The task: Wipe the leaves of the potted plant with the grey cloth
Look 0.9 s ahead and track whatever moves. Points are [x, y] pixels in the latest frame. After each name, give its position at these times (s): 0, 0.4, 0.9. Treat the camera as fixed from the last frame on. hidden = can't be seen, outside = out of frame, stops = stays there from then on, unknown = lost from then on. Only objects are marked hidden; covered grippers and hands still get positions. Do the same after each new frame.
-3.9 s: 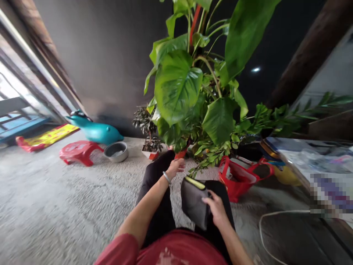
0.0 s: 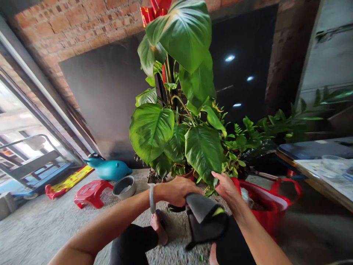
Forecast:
grey and yellow cloth: [207, 169] [202, 141] [174, 123]

